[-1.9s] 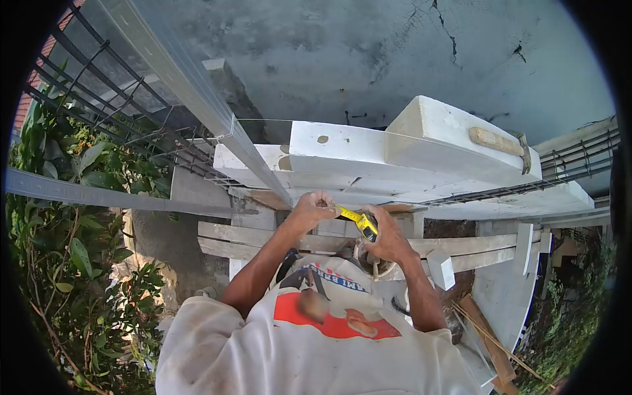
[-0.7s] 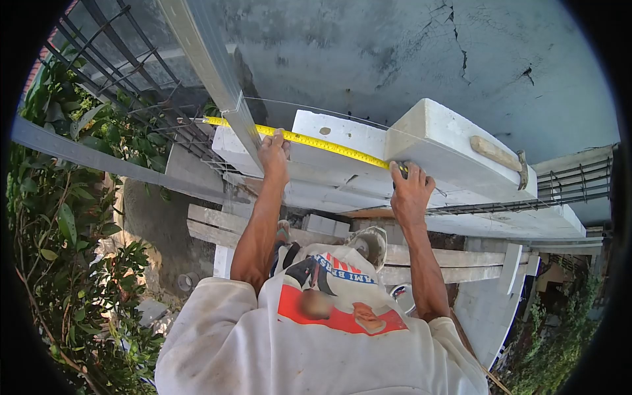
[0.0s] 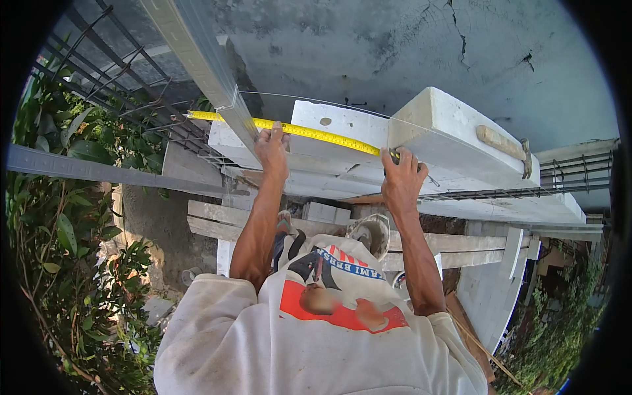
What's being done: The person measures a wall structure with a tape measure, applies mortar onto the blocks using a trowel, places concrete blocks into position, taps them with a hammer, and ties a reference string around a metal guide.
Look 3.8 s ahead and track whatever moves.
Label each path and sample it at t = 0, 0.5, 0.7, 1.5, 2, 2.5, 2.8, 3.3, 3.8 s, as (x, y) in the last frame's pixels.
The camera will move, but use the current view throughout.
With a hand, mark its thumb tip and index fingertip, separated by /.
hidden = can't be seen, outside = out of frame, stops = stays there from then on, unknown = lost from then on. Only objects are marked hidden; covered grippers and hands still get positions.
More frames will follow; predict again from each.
yellow and black tape measure: (393, 156) (392, 157) (393, 156) (439, 165) stops
right hand: (394, 171)/(386, 150) (393, 172)/(384, 151) (393, 172)/(384, 149) (440, 177)/(436, 161) stops

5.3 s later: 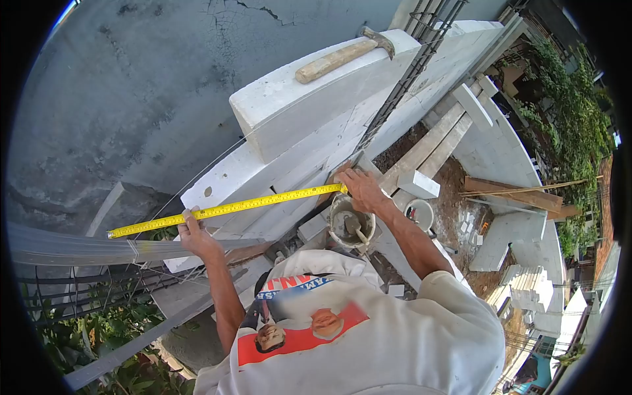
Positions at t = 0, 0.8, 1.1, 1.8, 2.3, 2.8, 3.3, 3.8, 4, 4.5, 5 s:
yellow and black tape measure: (348, 186) (354, 255) (393, 245) (386, 185) (384, 185) (384, 185) hidden hidden hidden hidden hidden
mortar bucket: (352, 222) (352, 222) (352, 222) (352, 222) (350, 221) (351, 214) (303, 240) (269, 248) (265, 264) (255, 293) (255, 296)
wooden-handled trowel: (357, 230) (357, 230) (357, 230) (357, 230) (357, 230) (344, 228) (310, 223) (298, 267) (294, 278) (269, 286) (243, 268)
left hand: (185, 214)/(190, 212) (332, 248)/(327, 249) (312, 277)/(299, 262) (320, 255)/(305, 253) (338, 211)/(333, 214) (344, 210)/(342, 210) (283, 236)/(280, 230) (246, 258)/(242, 260) (246, 277)/(243, 280) (248, 321)/(244, 318) (248, 321)/(244, 319)
right hand: (353, 193)/(341, 178) (351, 269)/(350, 251) (389, 245)/(390, 241) (384, 186)/(386, 187) (384, 194)/(386, 193) (357, 230)/(359, 229) (327, 239)/(323, 228) (315, 260)/(310, 258) (307, 281)/(299, 274) (278, 290)/(284, 287) (255, 281)/(256, 284)

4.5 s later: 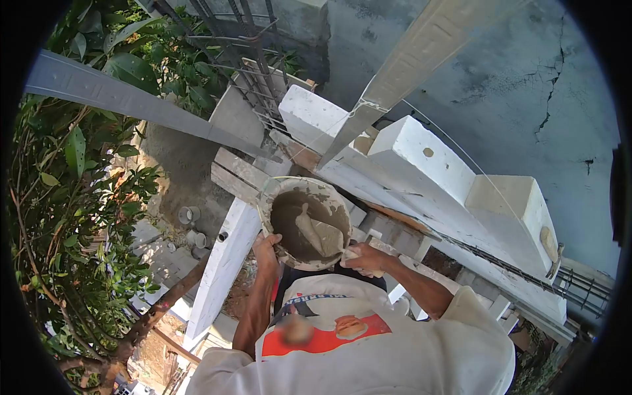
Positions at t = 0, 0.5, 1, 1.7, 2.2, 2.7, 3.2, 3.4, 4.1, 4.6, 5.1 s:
mortar bucket: (307, 223) (300, 220) (294, 230) (291, 230) (312, 237) (325, 226) (317, 226) (315, 225) (313, 228) (321, 231) (324, 228)
wooden-handled trowel: (329, 241) (328, 198) (302, 140) (317, 179) (321, 215) (340, 252) (358, 223) (370, 182) (361, 211) (331, 216) (331, 238)
left hand: (279, 237)/(278, 228) (274, 231)/(273, 224) (269, 240)/(266, 234) (270, 245)/(266, 240) (288, 251)/(282, 252) (299, 247)/(292, 252) (291, 246)/(284, 243) (291, 245)/(285, 242) (284, 246)/(277, 245) (291, 250)/(281, 253) (294, 248)/(284, 252)
right hand: (342, 263)/(344, 264) (330, 226)/(326, 227) (300, 170)/(307, 158) (308, 209)/(321, 199) (342, 237)/(340, 229) (369, 270)/(363, 260) (376, 255)/(371, 252) (374, 226)/(370, 216) (374, 243)/(379, 231) (354, 247)/(352, 237) (358, 256)/(357, 252)

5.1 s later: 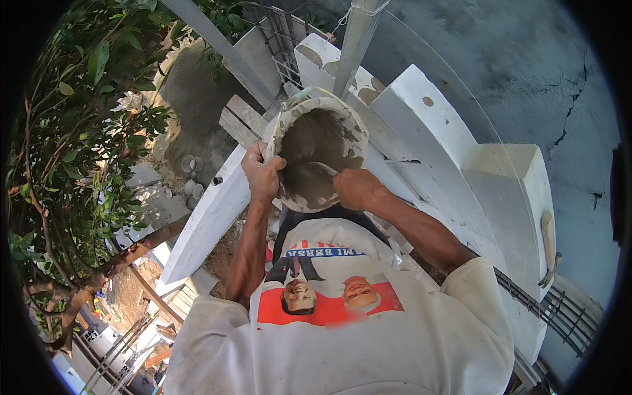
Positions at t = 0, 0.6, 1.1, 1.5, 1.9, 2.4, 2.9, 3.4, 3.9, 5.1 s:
mortar bucket: (316, 153) (308, 155) (292, 155) (283, 158) (280, 164) (278, 165) (282, 167) (284, 162) (301, 152) (317, 150)
wooden-handled trowel: (322, 172) (314, 187) (394, 155) (493, 48) (367, 33) (360, 51) (381, 71) (438, 55) (475, 128) (319, 188)
left hand: (280, 158)/(268, 159) (267, 175)/(256, 177) (257, 177)/(252, 165) (257, 179)/(251, 175) (258, 185)/(253, 181) (255, 191)/(252, 184) (259, 190)/(256, 181) (262, 186)/(256, 182) (275, 169)/(266, 169) (279, 167)/(266, 168)
right hand: (345, 192)/(345, 189) (335, 215)/(340, 203) (415, 211)/(420, 199) (519, 75)/(518, 86) (394, 37)/(395, 44) (384, 63)/(384, 59) (403, 81)/(398, 76) (457, 67)/(453, 67) (497, 175)/(503, 157) (342, 211)/(345, 200)

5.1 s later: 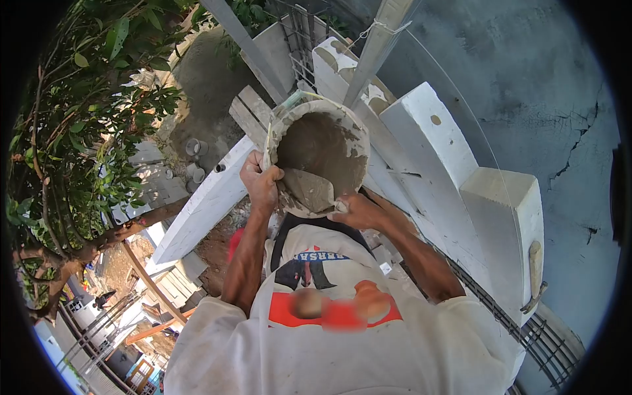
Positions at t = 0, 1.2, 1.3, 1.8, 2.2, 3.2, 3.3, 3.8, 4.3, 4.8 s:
mortar bucket: (316, 156) (302, 130) (301, 132) (302, 135) (305, 137) (319, 141) (325, 148) (364, 217) (373, 241) (374, 234)
wooden-handled trowel: (314, 193) (381, 110) (387, 109) (370, 125) (380, 130) (380, 135) (373, 148) (340, 210) (375, 264) (375, 264)
left hand: (277, 169)/(264, 168) (279, 141)/(269, 134) (277, 141)/(267, 134) (277, 143)/(270, 137) (279, 144)/(272, 137) (293, 143)/(287, 134) (297, 147)/(291, 137) (338, 181)/(343, 173) (365, 204)/(372, 205) (369, 203)/(373, 202)
right hand: (333, 217)/(338, 207) (374, 105)/(367, 111) (379, 104)/(371, 112) (363, 125)/(354, 133) (379, 129)/(368, 137) (389, 148)/(376, 152) (373, 171)/(359, 177) (328, 230)/(332, 226) (354, 270)/(361, 278) (360, 277)/(373, 284)

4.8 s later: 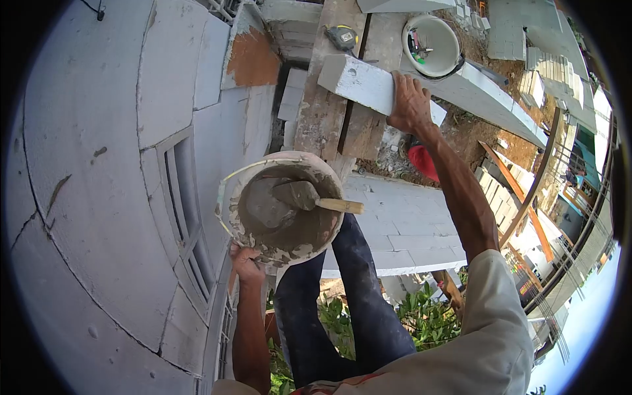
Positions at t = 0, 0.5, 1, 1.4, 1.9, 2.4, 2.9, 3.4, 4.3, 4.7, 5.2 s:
mortar bucket: (286, 208) (327, 133) (337, 111) (321, 137) (321, 137) (321, 137) (321, 137) (321, 137) hidden hidden hidden
white concrete block: (379, 91) (428, 248) (405, 294) (385, 337) outside outside outside hidden outside outside outside
left hand: (251, 252)/(246, 232) (280, 173)/(279, 147) (296, 154)/(294, 148) (281, 280)/(289, 275) outside outside outside outside (362, 355)/(365, 343) (406, 347)/(411, 334) (395, 346)/(398, 334)
right hand: (396, 115)/(396, 74) (424, 270)/(454, 247) (404, 326)/(437, 297) (400, 384)/(445, 363) unknown

